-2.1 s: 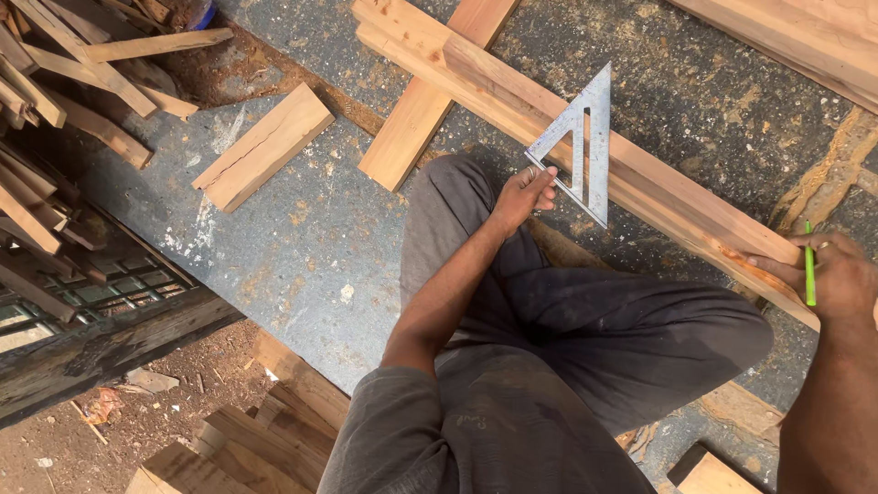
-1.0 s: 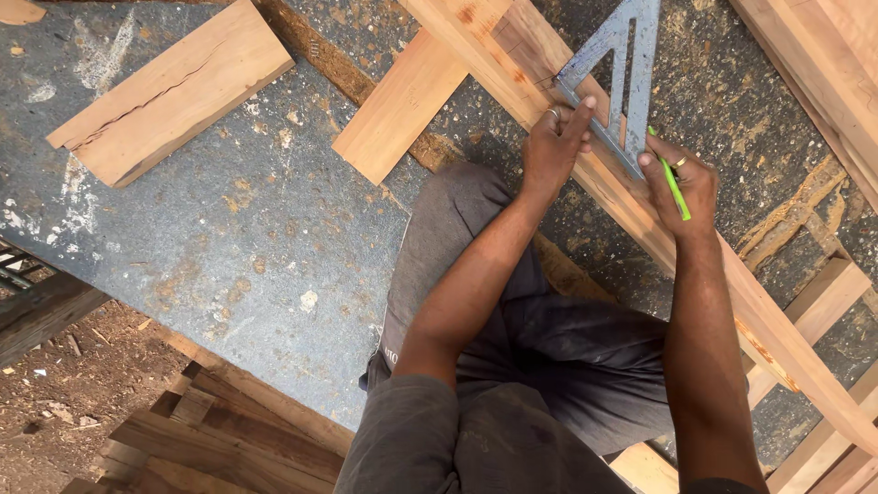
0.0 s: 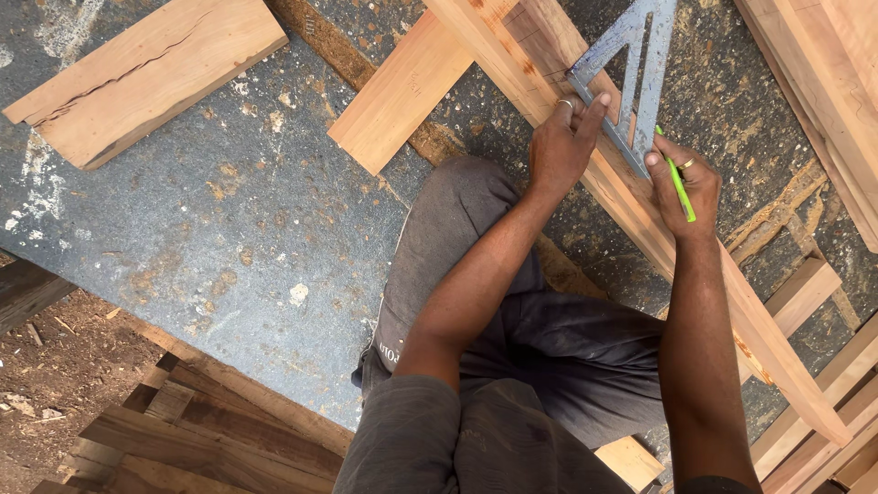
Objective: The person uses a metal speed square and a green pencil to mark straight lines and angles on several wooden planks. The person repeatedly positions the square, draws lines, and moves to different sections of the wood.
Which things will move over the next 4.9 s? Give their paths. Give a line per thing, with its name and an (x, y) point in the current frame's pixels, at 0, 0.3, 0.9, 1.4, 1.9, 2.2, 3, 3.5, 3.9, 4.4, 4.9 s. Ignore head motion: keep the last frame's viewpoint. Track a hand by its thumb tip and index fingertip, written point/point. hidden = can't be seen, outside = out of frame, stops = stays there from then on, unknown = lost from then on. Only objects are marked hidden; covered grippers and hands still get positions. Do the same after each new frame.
metal speed square: (628, 80) (626, 76) (625, 58) (618, 68) (616, 82) (620, 74) (601, 50) (603, 49) (605, 53) (599, 69) (597, 72)
green pencil: (678, 180) (726, 141) (647, 37) (647, 33) (673, 38) (689, 107) (663, 115) (664, 117) (667, 119) (639, 23) (602, 13)
left hand: (607, 102)/(588, 127) (606, 102)/(586, 127) (604, 105)/(586, 130) (601, 107)/(584, 133) (601, 108)/(584, 132) (599, 101)/(583, 126) (581, 71)/(570, 99) (582, 74)/(573, 100) (586, 76)/(575, 104) (583, 86)/(573, 111) (580, 89)/(568, 115)
right hand: (650, 156)/(655, 139) (704, 118)/(701, 95) (599, 45)/(597, 48) (595, 48)/(599, 50) (638, 30)/(631, 29) (681, 66)/(674, 60) (632, 101)/(638, 80) (631, 102)/(638, 86) (639, 99)/(643, 83) (595, 29)/(585, 30) (567, 23)/(569, 28)

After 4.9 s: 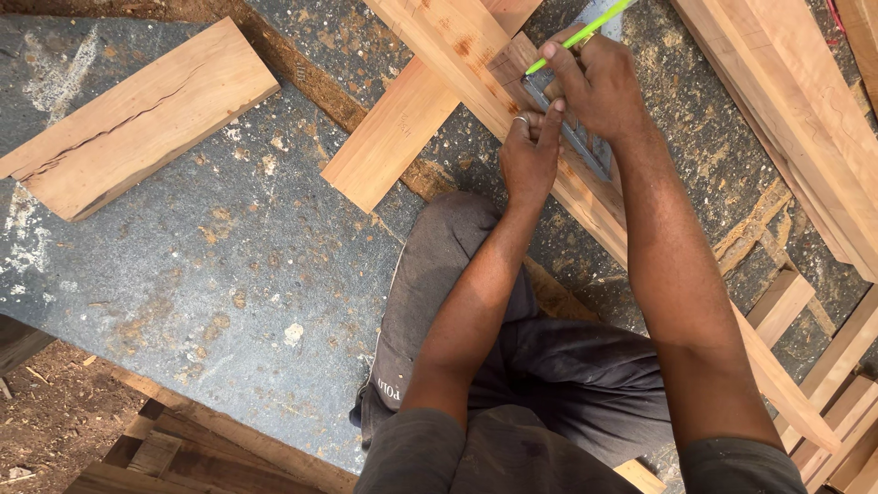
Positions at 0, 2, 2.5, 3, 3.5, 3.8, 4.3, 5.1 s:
metal speed square: (576, 89) (468, 79) (615, 295) (675, 403) (676, 396) (658, 409) (621, 418) (671, 401)
green pencil: (579, 36) outside (653, 406) (645, 448) (648, 444) (635, 451) (607, 463) (649, 458)
long pinkish plank with dark end: (616, 213) (616, 213) (616, 213) (645, 337) (584, 274) (606, 258) (709, 121) (657, 5)
left hand: (561, 107)/(551, 131) (450, 99)/(442, 110) (590, 304)/(572, 307) (647, 330)/(674, 322) (582, 312)/(615, 269) (623, 309)/(652, 261) (749, 221)/(800, 161) (581, 310)/(593, 284)
right hand: (546, 47)/(547, 50) outside (665, 389)/(655, 371) (667, 421)/(655, 412) (666, 417)/(654, 411) (652, 426)/(637, 416) (616, 436)/(605, 430) (663, 420)/(659, 417)

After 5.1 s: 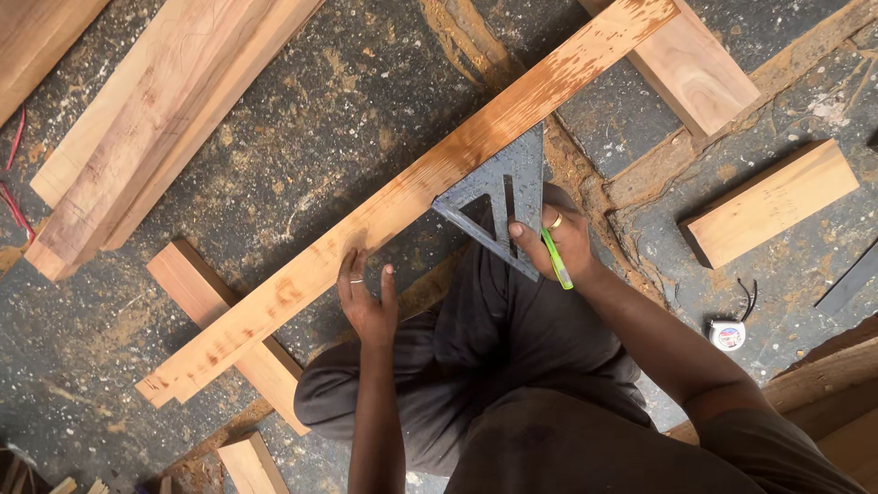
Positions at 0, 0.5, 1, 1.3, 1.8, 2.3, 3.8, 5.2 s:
metal speed square: (501, 199) (445, 190) (467, 210) (489, 183) (467, 188) (459, 187) (307, 241) (289, 237)
green pencil: (554, 257) (509, 213) (530, 228) hidden hidden hidden (335, 207) (311, 218)
notched plank with orange stains: (398, 203) (398, 203) (309, 297) (334, 288) (364, 238) (361, 242) (364, 217) (351, 226)
left hand: (388, 265)/(363, 251) (392, 303)/(375, 296) (339, 288)/(281, 255) (338, 296)/(296, 260) (396, 230)/(350, 196) (439, 256)/(439, 232) (320, 268)/(344, 250) (307, 259)/(337, 245)
right hand: (513, 224)/(518, 218) (476, 199)/(474, 192) (491, 212)/(486, 200) (495, 193)/(491, 189) (470, 187)/(468, 186) (442, 199)/(442, 200) (340, 238)/(316, 203) (303, 230)/(295, 218)

